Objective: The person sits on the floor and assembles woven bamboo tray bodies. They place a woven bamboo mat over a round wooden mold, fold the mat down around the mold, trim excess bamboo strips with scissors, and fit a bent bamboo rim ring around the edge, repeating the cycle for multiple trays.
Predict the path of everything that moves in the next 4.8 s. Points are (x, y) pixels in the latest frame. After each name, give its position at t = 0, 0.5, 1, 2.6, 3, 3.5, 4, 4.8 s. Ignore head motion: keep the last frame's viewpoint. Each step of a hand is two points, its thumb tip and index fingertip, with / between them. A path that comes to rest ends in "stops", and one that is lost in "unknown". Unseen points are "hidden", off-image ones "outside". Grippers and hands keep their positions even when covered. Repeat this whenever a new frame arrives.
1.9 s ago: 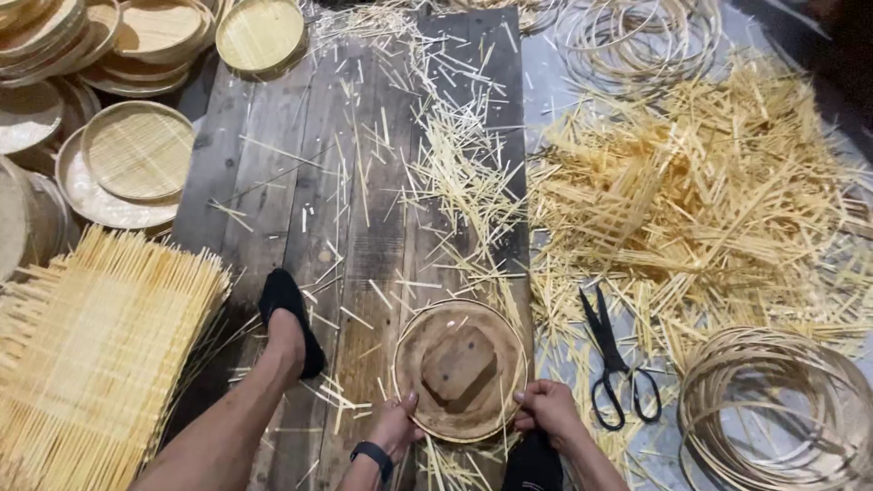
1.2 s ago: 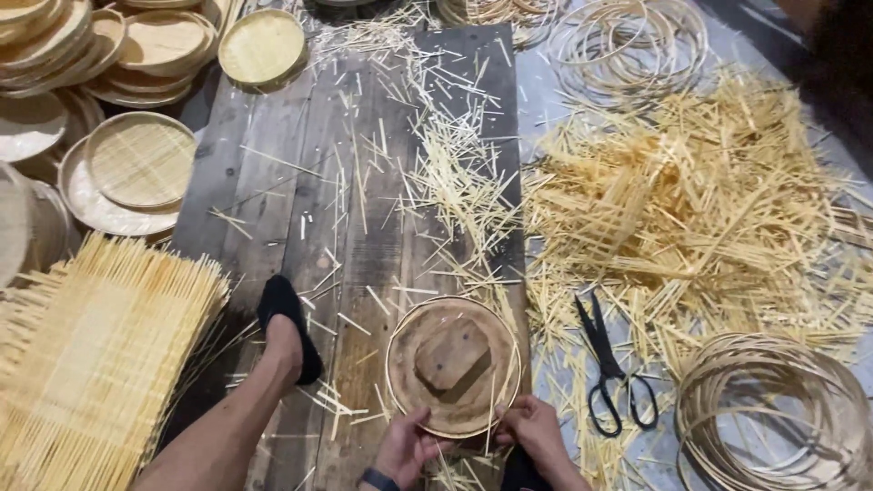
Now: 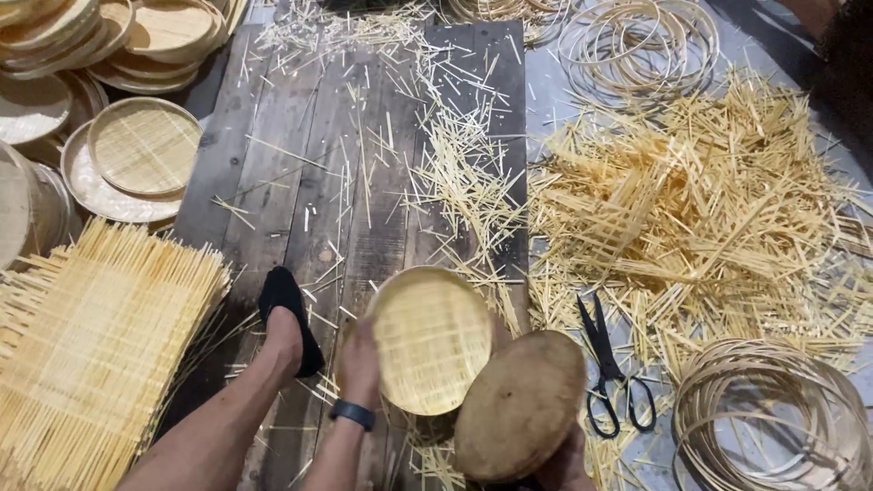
round wooden mold: (520, 405) (517, 398) (514, 392) (456, 344) (454, 346) hidden hidden hidden
round woven bamboo tray: (428, 340) (417, 339) (346, 41) stops
woven bamboo mat (tray body): (98, 348) (98, 348) (98, 348) hidden (189, 285) (459, 339) (449, 342) (452, 338)
left hand: (372, 324)/(377, 317) (397, 374)/(399, 367) (458, 342)/(472, 356) unknown

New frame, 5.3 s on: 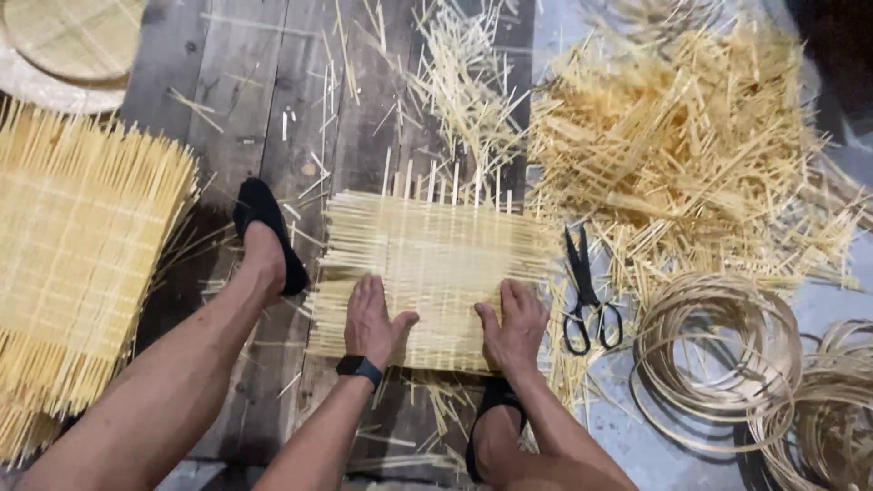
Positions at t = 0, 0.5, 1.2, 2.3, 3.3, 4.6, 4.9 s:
woven bamboo mat (tray body): (434, 280) (433, 274) (432, 288) (452, 278) (442, 336) stops
bamboo rim ring: hidden hidden hidden (730, 406) outside (465, 383) (499, 334)
left hand: (414, 314)/(373, 275) (429, 333)/(447, 299) (426, 337)/(452, 306) (439, 364)/(464, 304) (490, 285)/(499, 357) (391, 196)/(382, 221) (370, 206)/(393, 234)
right hand: (479, 308)/(504, 285) (478, 303)/(503, 278) (453, 274)/(466, 215) (663, 393)/(666, 393) (486, 374)/(494, 355) (619, 239)/(585, 276) (647, 238)/(613, 276)

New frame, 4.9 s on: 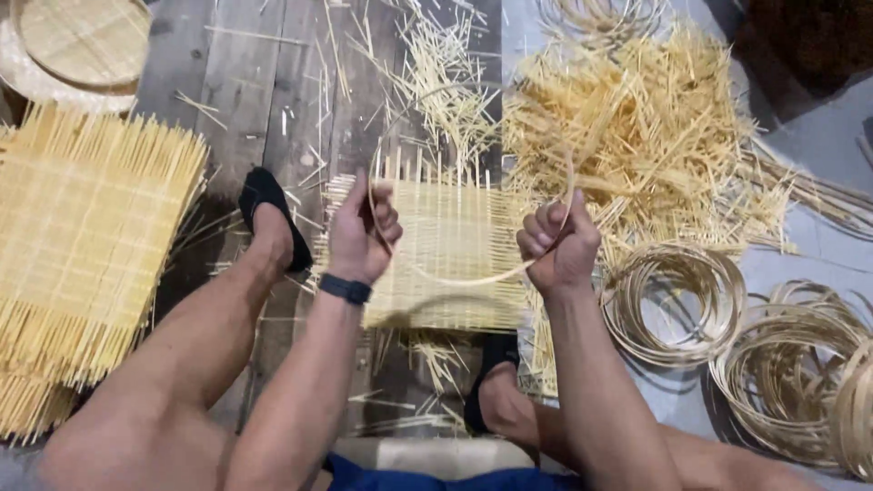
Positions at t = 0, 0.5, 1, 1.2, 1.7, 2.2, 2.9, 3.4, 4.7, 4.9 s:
woven bamboo mat (tray body): (434, 250) (434, 250) (434, 250) (434, 250) (434, 250) (434, 250) (441, 203) (462, 161) (418, 178) (416, 163)
bamboo rim ring: (471, 280) (447, 282) (417, 269) (413, 259) (417, 262) (419, 272) (427, 264) (437, 250) (414, 262) (415, 259)
left hand: (356, 174)/(377, 197) (338, 200)/(349, 193) (356, 265)/(346, 257) (355, 262)/(346, 259) (356, 262)/(347, 258) (361, 271)/(353, 264) (397, 218)/(391, 207) (427, 199)/(428, 195) (420, 189)/(406, 203) (414, 183)/(404, 188)
right hand: (584, 193)/(560, 224) (531, 208)/(528, 197) (477, 256)/(483, 246) (473, 253)/(479, 246) (478, 257)/(482, 251) (480, 260)/(487, 257) (432, 280)/(447, 241) (399, 298)/(400, 258) (452, 200)/(453, 223) (431, 174)/(440, 185)

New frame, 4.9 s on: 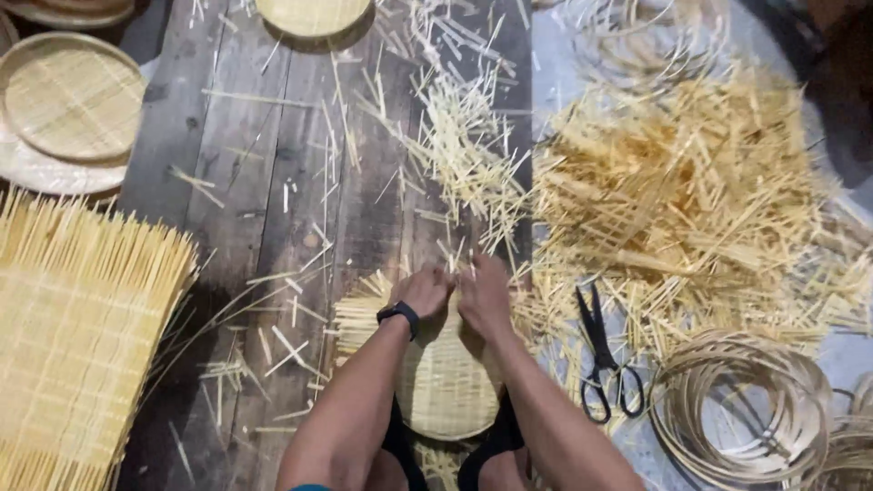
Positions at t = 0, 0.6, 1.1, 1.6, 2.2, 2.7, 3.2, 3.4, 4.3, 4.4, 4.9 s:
round wooden mold: hidden hidden hidden (484, 341) (477, 374) (459, 321) (466, 333) (466, 334) (469, 342) (466, 340) (469, 354)
woven bamboo mat (tray body): (445, 366) (429, 358) (447, 372) (483, 345) (476, 380) (462, 329) (468, 340) (468, 340) (473, 348) (470, 343) (473, 353)
bamboo rim ring: (447, 366) (435, 359) (451, 369) (481, 341) (468, 376) (456, 328) (461, 339) (461, 339) (466, 346) (462, 344) (466, 353)
black scissors: (604, 360) (604, 360) (604, 360) (596, 359) (582, 377) (563, 398) (535, 331) (526, 322) (512, 310) (520, 315) (527, 325)
left hand: (445, 271)/(433, 270) (392, 286)/(389, 308) (415, 300)/(394, 299) (484, 424)/(494, 411) (486, 423)/(494, 353) (491, 356)/(468, 301) (501, 359)/(474, 307) (497, 359)/(474, 309) (506, 373)/(489, 325) (501, 378)/(491, 328) (477, 396)/(498, 352)
right hand: (464, 268)/(475, 271) (401, 282)/(424, 288) (498, 319)/(501, 299) (606, 389)/(613, 382) (580, 413)/(581, 411) (571, 435)/(592, 429) (556, 361)/(579, 360) (540, 361)/(574, 355) (540, 344)/(571, 340) (555, 342)/(574, 341) (566, 339)/(580, 337)

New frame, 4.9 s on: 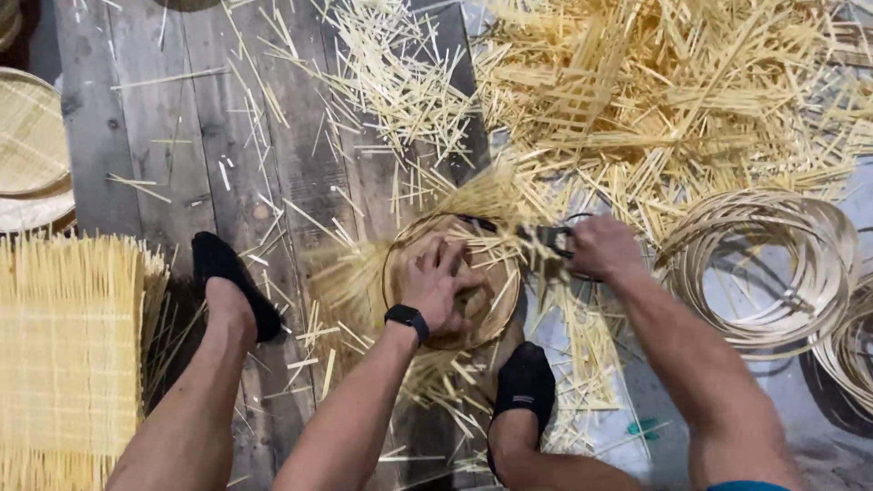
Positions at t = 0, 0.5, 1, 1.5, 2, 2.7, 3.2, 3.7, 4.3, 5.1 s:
round wooden mold: (453, 282) (450, 279) (453, 282) (450, 281) (451, 279) (452, 284) (455, 292) (451, 293) (448, 299) (438, 305)
woven bamboo mat (tray body): (450, 282) (448, 279) (451, 282) (447, 281) (448, 279) (451, 284) (454, 292) (448, 293) (445, 299) (438, 305)
bamboo rim ring: (450, 282) (448, 279) (451, 282) (447, 281) (448, 279) (451, 284) (454, 292) (448, 293) (445, 299) (438, 305)
black scissors: (529, 235) (526, 233) (525, 234) (519, 235) (524, 233) (500, 231) (494, 230) (483, 230) (493, 238) (591, 283)
left hand: (469, 321)/(483, 274) (468, 322)/(481, 274) (463, 306)/(452, 245) (448, 311)/(455, 249) (442, 299)/(464, 255) (484, 313)/(461, 258) (469, 335)/(476, 278) (471, 304)/(437, 249) (450, 328)/(468, 265) (384, 279)/(369, 267)
right hand: (567, 242)/(583, 236) (565, 254)/(580, 241) (568, 262)/(575, 244) (568, 264)/(567, 242) (572, 267)/(586, 257) (536, 254)/(553, 244) (538, 250)/(554, 232) (536, 258)/(554, 257) (546, 261)/(552, 247) (639, 277)/(642, 274)

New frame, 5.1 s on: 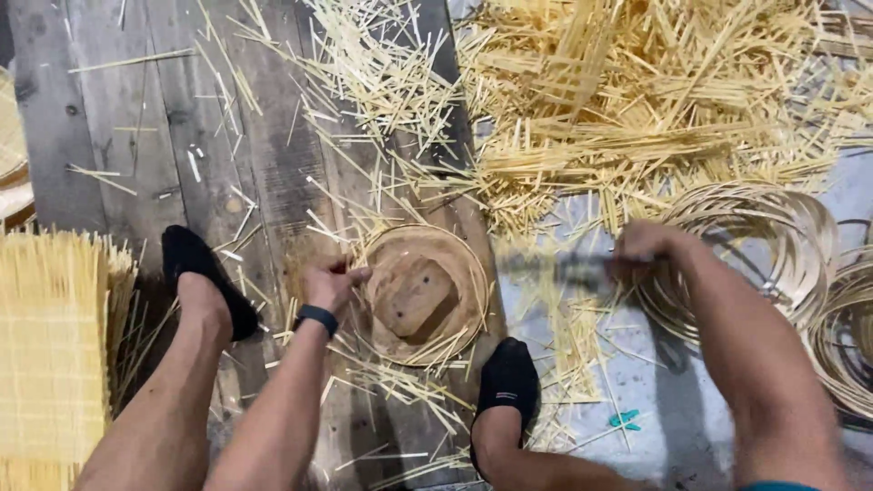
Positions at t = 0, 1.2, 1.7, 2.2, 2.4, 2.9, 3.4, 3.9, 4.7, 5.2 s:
round wooden mold: (420, 295) (448, 289) (451, 304) (454, 292) (448, 292) (447, 278) (431, 268) (453, 255) (507, 280) (536, 271)
woven bamboo mat (tray body): (420, 295) (448, 290) (451, 304) (454, 294) (448, 293) (447, 279) (428, 270) (438, 234) (377, 268) (278, 141)
bamboo rim ring: (420, 295) (448, 290) (451, 304) (454, 294) (448, 293) (447, 279) (428, 270) (438, 234) (377, 268) (278, 141)
black scissors: (573, 270) (560, 226) stops
left hand: (365, 270)/(350, 258) (433, 220)/(424, 227) (384, 291)/(382, 292) (381, 291)/(384, 291) (407, 324)/(414, 319) (438, 339)/(442, 336) (406, 320)/(381, 284) (418, 248)/(413, 222) (308, 290)/(323, 281) (335, 224)/(339, 211)
right hand: (619, 264)/(622, 261) (471, 233)/(478, 232) (517, 296)/(514, 293) (527, 293)/(522, 296) (507, 321)/(503, 327) (502, 311)/(498, 309) (465, 315)/(512, 238) (445, 295)/(460, 246) (512, 315)/(543, 245) (541, 305)/(579, 241)

